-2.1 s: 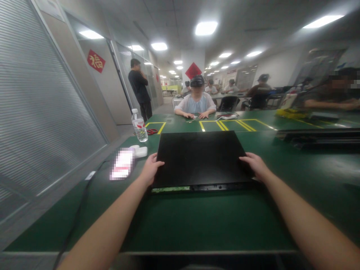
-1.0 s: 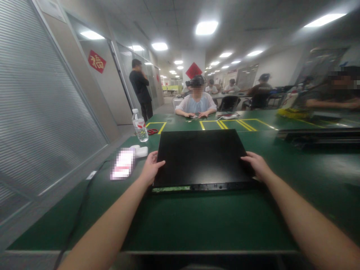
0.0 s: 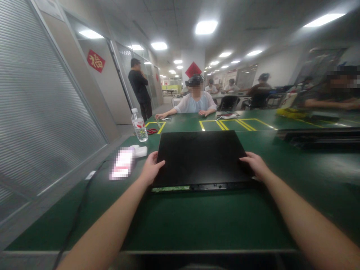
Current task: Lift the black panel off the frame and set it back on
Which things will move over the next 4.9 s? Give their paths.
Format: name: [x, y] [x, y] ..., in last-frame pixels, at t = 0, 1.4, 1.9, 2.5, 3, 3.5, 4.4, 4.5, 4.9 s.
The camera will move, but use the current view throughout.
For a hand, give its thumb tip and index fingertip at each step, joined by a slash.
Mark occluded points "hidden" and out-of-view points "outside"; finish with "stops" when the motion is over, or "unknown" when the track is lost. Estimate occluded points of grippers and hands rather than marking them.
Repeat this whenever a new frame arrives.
black flat panel: [201, 155] [200, 158] [200, 159] [201, 159] [190, 152] [189, 153] [196, 156] [199, 157] [201, 157]
left hand: [166, 161]/[161, 152] [167, 164]/[164, 156] [166, 166]/[161, 163] [165, 163]/[161, 158] [145, 151]/[148, 145] [146, 152]/[149, 145] [160, 156]/[159, 148] [161, 156]/[161, 149] [163, 157]/[163, 151]
right hand: [240, 159]/[239, 155] [238, 160]/[236, 154] [238, 160]/[236, 154] [244, 163]/[238, 153] [240, 159]/[234, 154] [241, 157]/[238, 153] [247, 156]/[247, 155] [248, 156]/[247, 156] [248, 158]/[247, 159]

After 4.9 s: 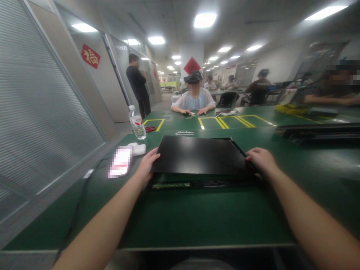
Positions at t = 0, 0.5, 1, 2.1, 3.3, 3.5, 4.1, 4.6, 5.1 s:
left hand: [162, 155]/[162, 148] [163, 155]/[164, 148] [164, 154]/[163, 150] [163, 154]/[163, 152] [162, 157]/[160, 153] [163, 160]/[161, 157] [163, 163]/[163, 161] stops

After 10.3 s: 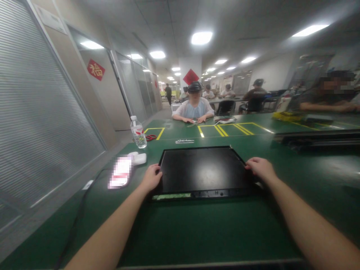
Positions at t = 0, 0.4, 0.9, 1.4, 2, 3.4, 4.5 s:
left hand: [160, 173]/[163, 171] [160, 173]/[163, 172] [164, 173]/[162, 172] [163, 173]/[162, 173] [162, 172]/[162, 168] [161, 164]/[158, 159] [159, 166]/[163, 160]

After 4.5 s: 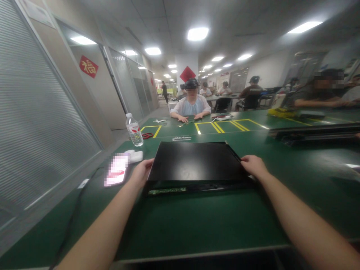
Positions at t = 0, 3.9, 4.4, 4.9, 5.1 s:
black flat panel: [195, 160] hidden hidden hidden [222, 141]
left hand: [156, 163]/[159, 157] [155, 171]/[157, 167] [155, 170]/[157, 167] [155, 168]/[156, 165] [154, 161]/[155, 159]

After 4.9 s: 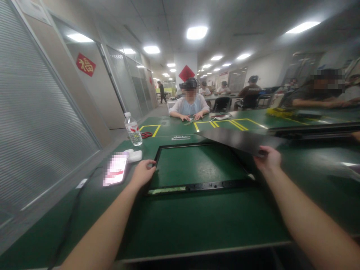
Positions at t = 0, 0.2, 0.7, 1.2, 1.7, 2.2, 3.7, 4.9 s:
black flat panel: hidden [222, 140] [201, 152] [185, 152] [184, 153] [190, 157] [195, 159] [195, 159]
left hand: [155, 167]/[155, 164] [153, 160]/[154, 158] [151, 158]/[155, 154] [140, 154]/[143, 148] [142, 155]/[142, 149] [148, 158]/[148, 152] [156, 160]/[155, 156] [157, 160]/[156, 156]

